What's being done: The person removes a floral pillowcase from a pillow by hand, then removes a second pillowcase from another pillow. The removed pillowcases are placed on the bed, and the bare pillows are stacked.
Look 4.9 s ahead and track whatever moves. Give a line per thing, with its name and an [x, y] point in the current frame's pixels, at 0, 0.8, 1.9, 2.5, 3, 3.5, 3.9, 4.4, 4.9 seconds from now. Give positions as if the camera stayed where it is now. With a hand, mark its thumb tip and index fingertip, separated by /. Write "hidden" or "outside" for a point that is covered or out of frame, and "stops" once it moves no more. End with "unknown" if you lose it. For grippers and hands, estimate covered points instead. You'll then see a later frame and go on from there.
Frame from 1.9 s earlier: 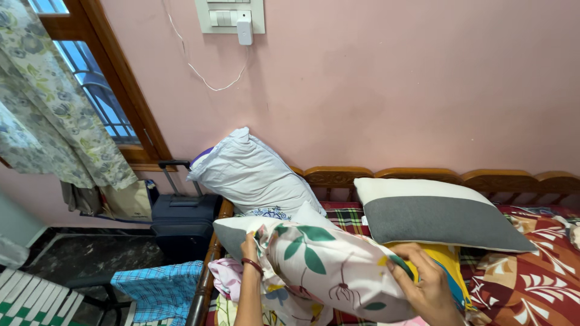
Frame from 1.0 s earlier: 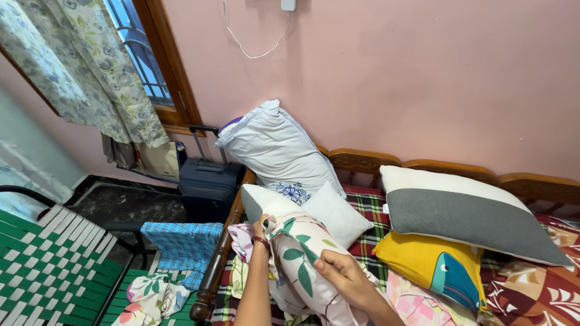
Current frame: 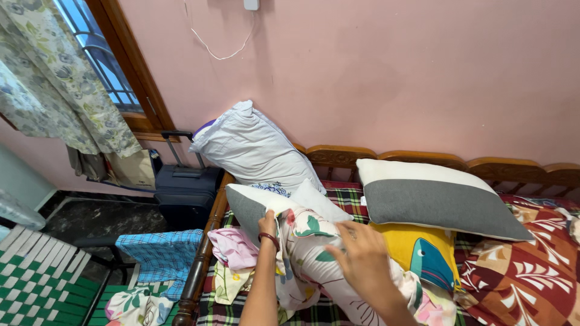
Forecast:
floral pillowcase: [317, 261] [316, 274] [323, 254] [395, 242] [401, 245] [412, 240] [383, 235] [353, 238] [334, 255]
grey and white pillow: [256, 210] [261, 209] [260, 203] [316, 221] [322, 219] [334, 215] [311, 200] [286, 199] [282, 193]
left hand: [271, 209]/[276, 219] [265, 211]/[270, 218] [263, 199]/[272, 211] [310, 259]/[303, 260] [303, 263]/[290, 263] [303, 262]/[290, 265] [309, 253]/[302, 267] [289, 235]/[287, 244] [309, 218]/[307, 225]
right hand: [326, 249]/[339, 226] [308, 270]/[321, 276] [367, 268]/[378, 249] [402, 243]/[420, 238] [387, 271]/[389, 284] [413, 257]/[423, 259] [404, 237]/[409, 250] [368, 246]/[363, 255] [366, 271]/[357, 268]

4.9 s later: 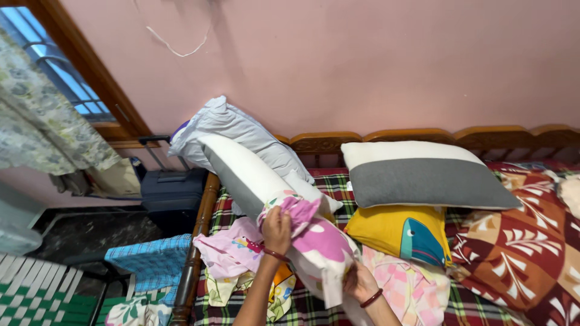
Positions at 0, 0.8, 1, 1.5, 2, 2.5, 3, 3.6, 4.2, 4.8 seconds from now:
floral pillowcase: [315, 245] [301, 261] [297, 261] [303, 266] [294, 265] [296, 264] [303, 268] [299, 269] [299, 270] [307, 271]
grey and white pillow: [256, 188] [238, 209] [237, 211] [242, 206] [238, 207] [239, 207] [243, 206] [237, 212] [235, 211] [242, 214]
left hand: [285, 211]/[284, 218] [279, 228]/[272, 218] [285, 248]/[280, 222] [279, 218]/[278, 210] [265, 218]/[261, 205] [267, 218]/[265, 205] [272, 220]/[268, 205] [268, 229]/[263, 213] stops
right hand: [350, 255]/[340, 253] [307, 266]/[316, 254] [296, 271]/[300, 253] [325, 282]/[330, 278] [295, 268]/[307, 249] [287, 261]/[297, 267] [304, 277]/[318, 281] [288, 267]/[293, 267] [289, 274]/[304, 270] [299, 281]/[306, 282]

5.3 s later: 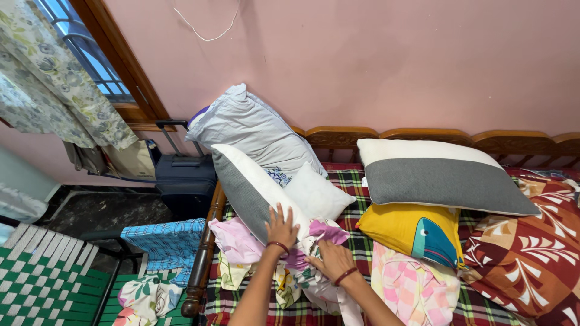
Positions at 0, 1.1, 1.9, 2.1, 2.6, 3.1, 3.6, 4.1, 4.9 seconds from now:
floral pillowcase: [322, 263] [326, 262] [340, 273] [339, 274] [333, 269] [335, 269] [327, 268] [330, 270] [327, 266]
left hand: [298, 226]/[291, 208] [305, 228]/[304, 217] [313, 228]/[311, 216] stops
right hand: [306, 259]/[323, 251] [328, 277]/[341, 265] [401, 306]/[411, 309] [378, 288]/[391, 280] [348, 282]/[361, 286] [375, 296]/[385, 305] [336, 264]/[348, 265] [352, 291]/[362, 295] [328, 267]/[337, 270]

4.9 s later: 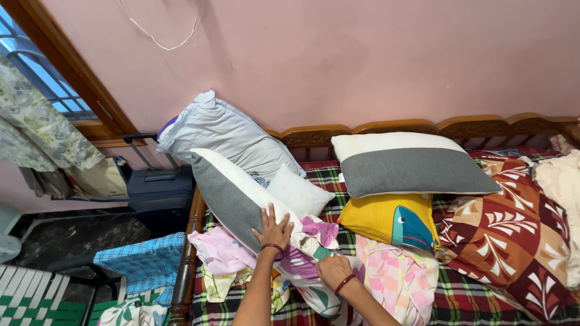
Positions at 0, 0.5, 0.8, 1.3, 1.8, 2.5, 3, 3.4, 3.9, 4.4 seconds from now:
floral pillowcase: [314, 267] [317, 266] [315, 266] [320, 269] [322, 265] [326, 269] [326, 273] [326, 272] [327, 247] [387, 223]
grey and white pillow: [242, 206] [241, 205] [241, 205] [249, 205] [246, 207] [253, 210] [249, 214] [249, 213] [245, 202] [253, 249]
left hand: [293, 223]/[289, 216] [293, 222]/[289, 215] [291, 222]/[288, 214] [291, 224]/[289, 216] [296, 226]/[272, 210] [290, 233]/[257, 224] [294, 242]/[269, 224] [303, 267]/[307, 251] [301, 223]/[302, 215] [279, 202]/[280, 202]
right hand: [315, 267]/[324, 269] [307, 272]/[324, 256] [319, 264]/[323, 265] [332, 287]/[340, 289] [308, 274]/[323, 263] [321, 284]/[330, 286] [332, 299]/[342, 278] [336, 298]/[342, 267] [358, 252]/[352, 233] [374, 184]/[364, 178]

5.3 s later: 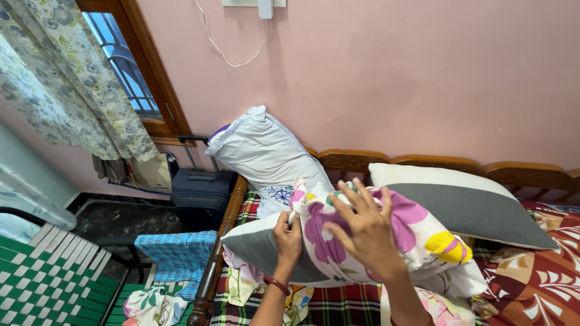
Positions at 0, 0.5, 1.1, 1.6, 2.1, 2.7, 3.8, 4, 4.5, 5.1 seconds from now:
floral pillowcase: [385, 237] [386, 241] [387, 237] [388, 244] [387, 251] [397, 243] [349, 228] [331, 224] [318, 218] [320, 207]
grey and white pillow: [272, 249] [274, 249] [277, 248] [278, 248] [280, 247] [297, 241] [270, 238] [255, 233] [238, 232] [238, 228]
left hand: [298, 214]/[299, 218] [296, 213]/[299, 216] [294, 214]/[297, 218] [297, 215]/[299, 220] [288, 216]/[290, 219] [275, 214]/[279, 219] [249, 191]/[243, 198] [225, 188]/[223, 197] [202, 185]/[202, 194] [187, 203]/[198, 195]
right hand: [333, 222]/[334, 197] [357, 201]/[353, 196] [371, 188]/[373, 183] [324, 212]/[334, 193] [340, 203]/[338, 215] [352, 200]/[359, 186] [364, 191]/[364, 192] [400, 197]/[406, 192] [374, 233]/[365, 237] [349, 218]/[345, 223]

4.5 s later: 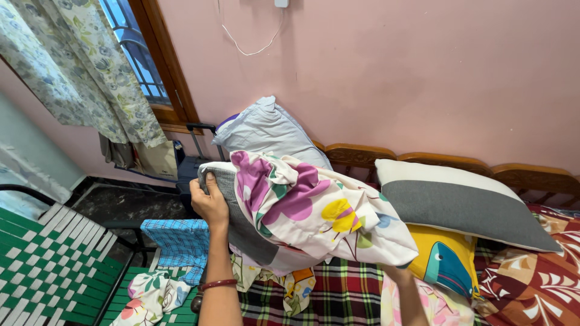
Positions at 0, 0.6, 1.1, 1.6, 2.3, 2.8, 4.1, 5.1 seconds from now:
floral pillowcase: [322, 213] [325, 201] [304, 227] [283, 248] [278, 245] [269, 243] [253, 242] [238, 264]
grey and white pillow: [243, 222] [243, 217] [408, 271] [393, 278] [366, 276] [364, 272] [357, 273] [355, 269]
left hand: [209, 173]/[209, 182] [194, 190]/[205, 182] [238, 217]/[216, 211] [296, 239]/[288, 221] [273, 220]/[271, 217] [262, 222]/[259, 211] [295, 233]/[285, 213] [219, 251]/[217, 257]
right hand: [378, 230]/[368, 234] [354, 214]/[349, 219] [317, 219]/[322, 214] [303, 253]/[316, 226] [340, 262]/[362, 246] [340, 261]/[360, 245] [341, 264]/[362, 248] [348, 257]/[361, 261]

